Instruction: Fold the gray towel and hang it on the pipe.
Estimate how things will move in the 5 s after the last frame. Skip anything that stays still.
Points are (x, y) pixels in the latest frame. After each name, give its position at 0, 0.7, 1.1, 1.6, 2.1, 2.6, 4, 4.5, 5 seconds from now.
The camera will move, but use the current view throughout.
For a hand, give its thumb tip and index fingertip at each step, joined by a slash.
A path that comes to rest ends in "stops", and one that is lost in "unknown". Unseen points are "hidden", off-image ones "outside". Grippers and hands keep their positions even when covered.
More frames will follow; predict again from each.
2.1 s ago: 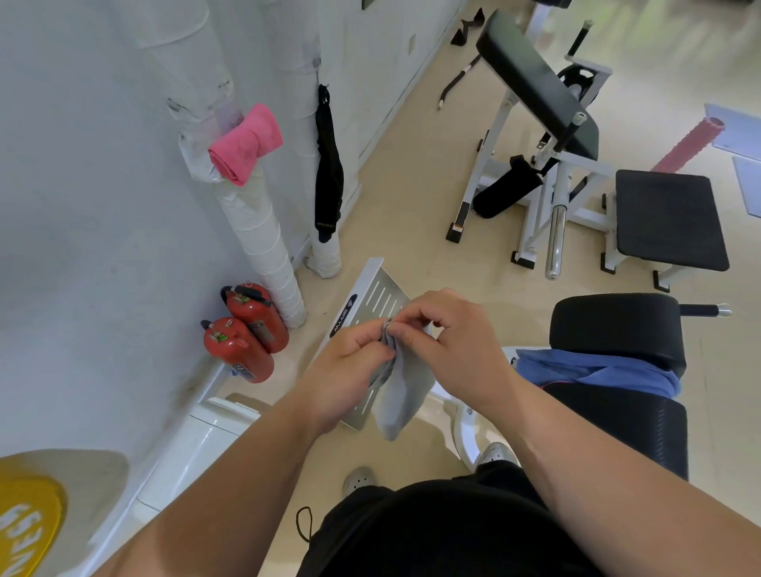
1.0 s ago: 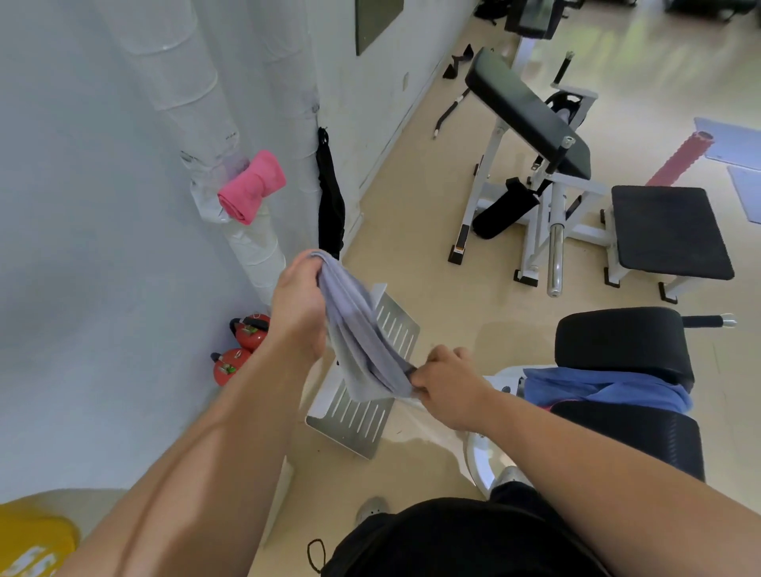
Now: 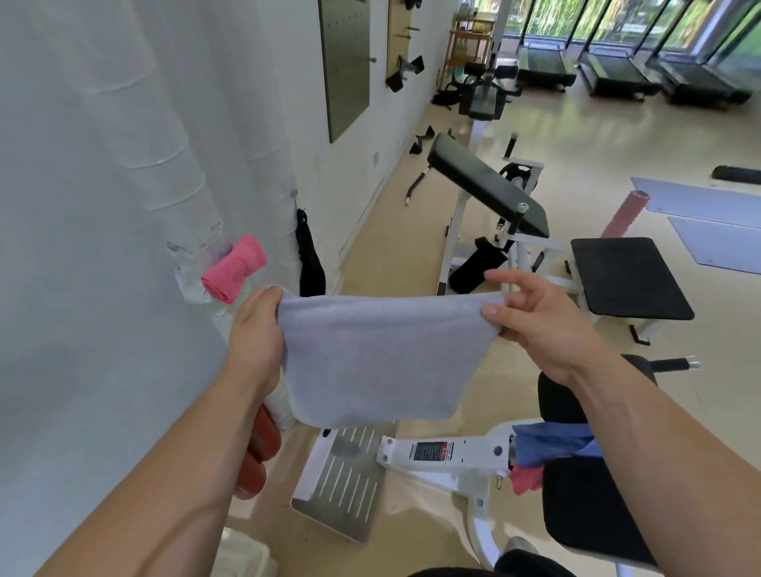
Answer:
gray towel: (383, 357) (391, 392) (395, 444) (396, 464) (376, 407) (373, 409) (368, 354) (378, 391) (374, 415)
left hand: (278, 292)/(278, 308) (311, 367)/(318, 373) (380, 383)/(407, 393) (394, 390)/(411, 388) (351, 364)/(373, 367) (341, 352)/(359, 360) (309, 300)/(348, 276) (282, 372)/(298, 339) (353, 419)/(366, 375)
right hand: (483, 311)/(482, 286) (482, 347)/(464, 339) (399, 391)/(397, 367) (410, 403)/(388, 375) (424, 383)/(424, 364) (421, 378)/(434, 379) (420, 422)/(410, 410) (463, 408)/(452, 394) (391, 401)/(368, 372)

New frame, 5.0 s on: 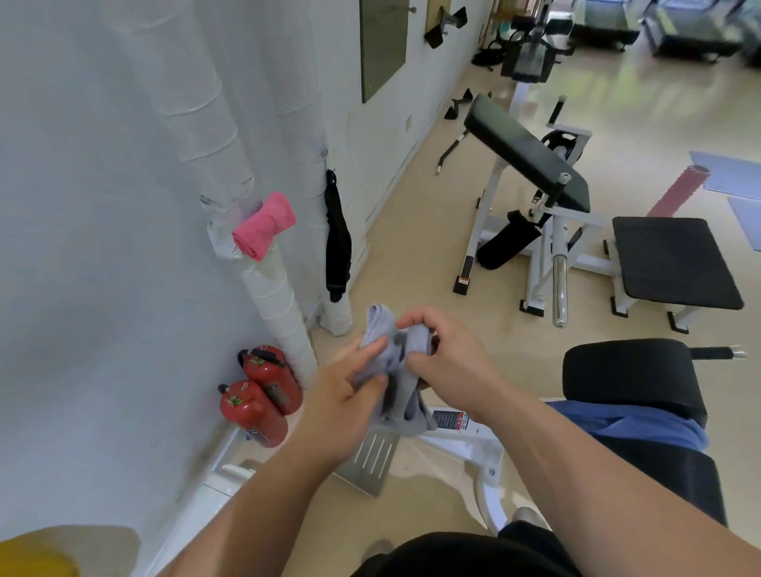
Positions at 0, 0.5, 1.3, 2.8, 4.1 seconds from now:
gray towel: (398, 372) (351, 370) (331, 189) outside outside
left hand: (377, 374)/(393, 333) (329, 379)/(366, 355) (285, 196)/(255, 158) outside outside
right hand: (416, 361)/(395, 330) (355, 354)/(353, 300) (351, 179)/(337, 162) outside outside

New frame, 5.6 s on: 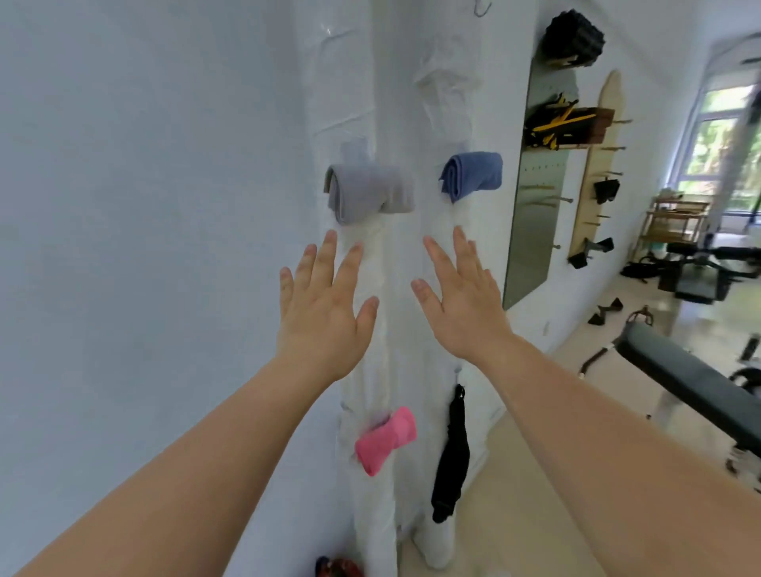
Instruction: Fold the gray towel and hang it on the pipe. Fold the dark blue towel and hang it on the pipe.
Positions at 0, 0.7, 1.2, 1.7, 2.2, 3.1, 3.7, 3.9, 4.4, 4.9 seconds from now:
left hand: (370, 292)/(350, 239) outside outside outside outside unknown
right hand: (418, 276)/(431, 234) outside unknown

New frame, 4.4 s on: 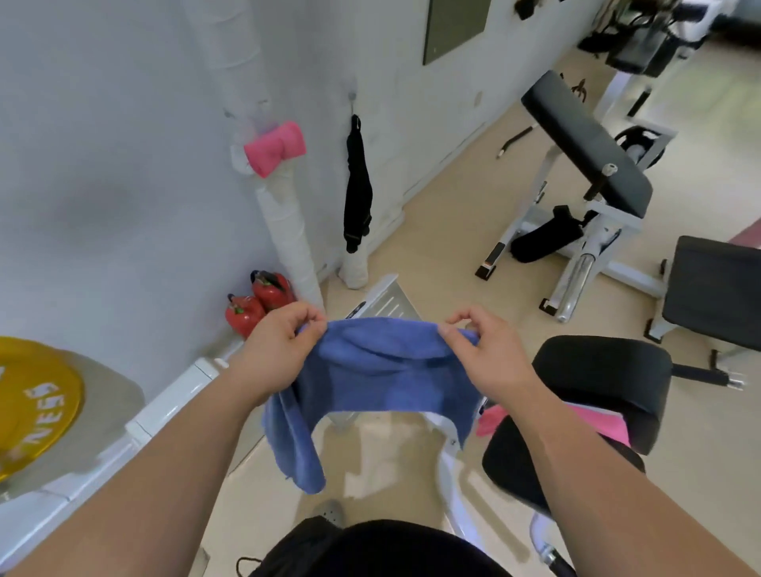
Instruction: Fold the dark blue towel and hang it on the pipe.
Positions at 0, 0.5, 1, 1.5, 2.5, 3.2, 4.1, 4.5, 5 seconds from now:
dark blue towel: (375, 371) (349, 381) (338, 361) (364, 360) (340, 372) (316, 380) (258, 388) (279, 314) (296, 266)
left hand: (319, 323)/(324, 333) (281, 324)/(287, 328) (246, 340)/(241, 344) (245, 324)/(244, 341) (249, 330)/(256, 335) (217, 321)/(244, 313) (187, 300)/(206, 296) (201, 213)/(218, 216) (198, 190)/(216, 197)
right hand: (444, 324)/(444, 327) (305, 331)/(301, 313) (320, 291)/(318, 305) (345, 301)/(355, 282) (271, 311)/(268, 309) (234, 335)/(238, 336) (198, 318)/(212, 309) (303, 265)/(307, 261) (371, 195)/(388, 192)

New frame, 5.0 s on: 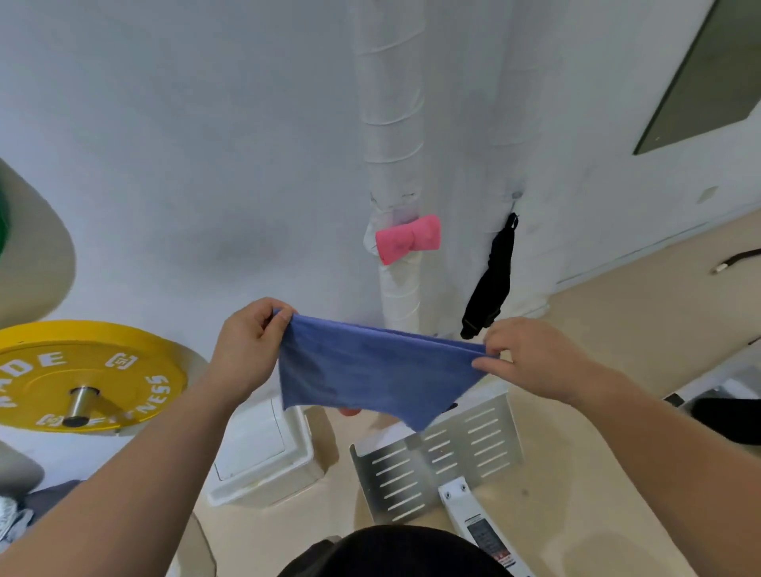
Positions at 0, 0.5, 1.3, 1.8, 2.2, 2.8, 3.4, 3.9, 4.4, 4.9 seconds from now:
dark blue towel: (378, 369) (443, 390) (471, 409) (471, 412) (455, 403) (497, 346) (507, 352) (479, 309) (466, 330) (485, 360)
left hand: (280, 309)/(295, 318) (342, 332)/(356, 337) (444, 349)/(452, 336) (467, 347)/(466, 330) (440, 348)/(461, 330) (429, 315)/(449, 276) (483, 279)/(534, 304) (471, 223)/(498, 212) (386, 275)/(409, 251) (442, 342)/(471, 309)
right hand: (474, 363)/(497, 369) (548, 354)/(552, 341) (463, 363)/(482, 345) (477, 372)/(485, 344) (486, 375)/(483, 350) (530, 302)/(546, 298) (543, 347)/(541, 338) (511, 381)/(508, 354) (544, 375)/(542, 356) (523, 359)/(516, 327)

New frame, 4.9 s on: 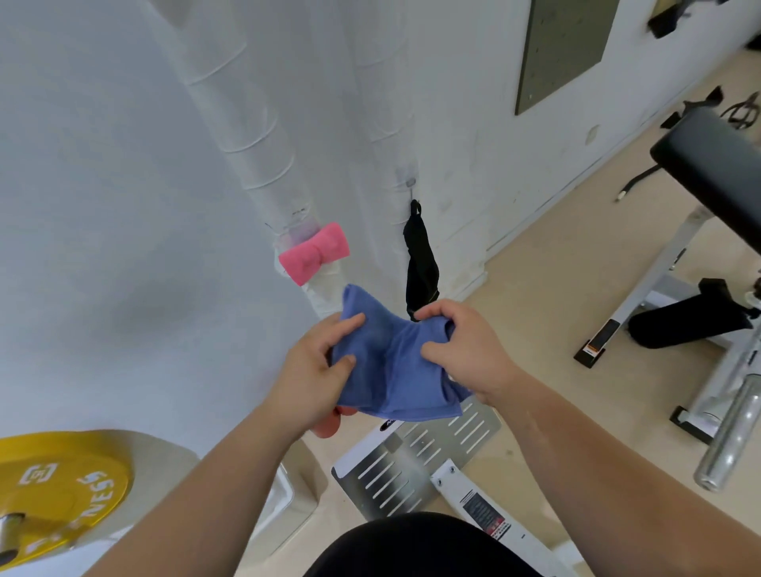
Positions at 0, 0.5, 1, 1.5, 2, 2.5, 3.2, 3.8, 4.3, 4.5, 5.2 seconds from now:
dark blue towel: (392, 363) (370, 326) (366, 356) (383, 331) (283, 234) (152, 37) outside outside outside outside outside
left hand: (346, 359)/(364, 318) (381, 348)/(386, 304) (332, 348)/(367, 322) (340, 326)/(313, 291) (270, 252)/(248, 208) (131, 71)/(122, 33) outside outside outside outside outside
right hand: (429, 351)/(416, 321) (383, 327)/(372, 296) (371, 318)/(363, 253) (411, 270)/(402, 245) (309, 231)/(294, 185) (182, 70)/outside outside outside outside outside outside

